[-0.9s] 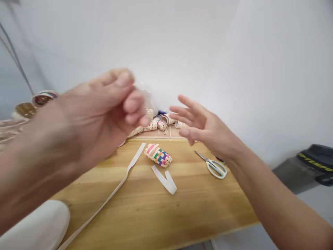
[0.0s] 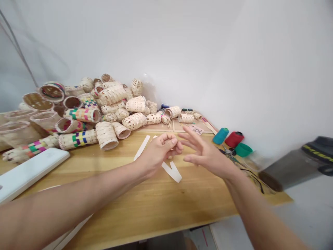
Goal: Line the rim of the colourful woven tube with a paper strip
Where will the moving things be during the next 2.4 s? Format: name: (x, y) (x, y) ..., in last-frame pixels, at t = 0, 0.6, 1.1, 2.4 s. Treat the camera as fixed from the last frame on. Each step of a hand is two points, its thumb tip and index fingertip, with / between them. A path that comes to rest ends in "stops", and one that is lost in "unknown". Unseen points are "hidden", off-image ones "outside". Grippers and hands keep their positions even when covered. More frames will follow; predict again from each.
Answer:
left hand: (178, 138)/(176, 143) (162, 167)/(159, 172) (147, 161)/(146, 165) (149, 160)/(151, 160)
right hand: (185, 155)/(185, 127) (192, 175)/(193, 183) (207, 176)/(208, 184) (250, 175)/(253, 178)

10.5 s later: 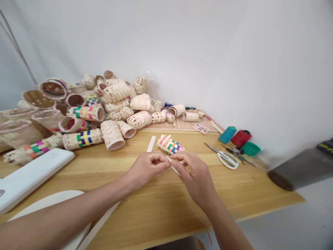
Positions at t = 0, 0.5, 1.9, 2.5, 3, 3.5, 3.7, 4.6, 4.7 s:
white-handled scissors: (223, 157) (223, 157) hidden (191, 183) (190, 184) (192, 185) (190, 183) (202, 179) (230, 163)
left hand: (172, 164)/(169, 168) (174, 164)/(171, 169) (166, 151)/(163, 157) (170, 157)/(168, 162) (172, 161)/(169, 164) (172, 163)/(170, 166) (172, 163)/(170, 167) stops

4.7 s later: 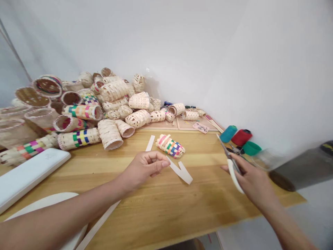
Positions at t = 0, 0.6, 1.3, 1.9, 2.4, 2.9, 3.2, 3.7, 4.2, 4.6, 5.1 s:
white-handled scissors: (231, 164) (240, 173) (243, 175) stops
left hand: (171, 162)/(166, 167) (162, 149)/(161, 155) (160, 146)/(160, 152) (155, 171)/(153, 176) (162, 165)/(161, 169) (156, 144)/(152, 146) (158, 145)/(156, 148) (157, 145)/(155, 147) (158, 146)/(156, 148) stops
right hand: (223, 166)/(223, 157) (242, 171)/(240, 166) (163, 156)/(159, 155) (171, 134)/(172, 139) (167, 137)/(168, 142) (168, 137)/(168, 142) (166, 139)/(167, 144) (165, 141)/(166, 146) (165, 141)/(165, 146) (166, 146)/(157, 140) (164, 150)/(159, 152)

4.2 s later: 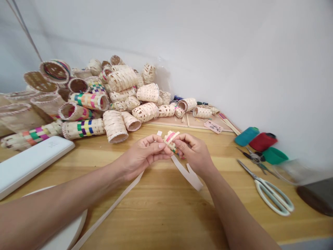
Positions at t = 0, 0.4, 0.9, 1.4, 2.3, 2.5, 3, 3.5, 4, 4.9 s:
right hand: (175, 140)/(173, 145) (175, 145)/(165, 137) (172, 150)/(166, 152) (176, 144)/(175, 147) (173, 142)/(172, 146) (173, 143)/(173, 148) (172, 145)/(172, 149) stops

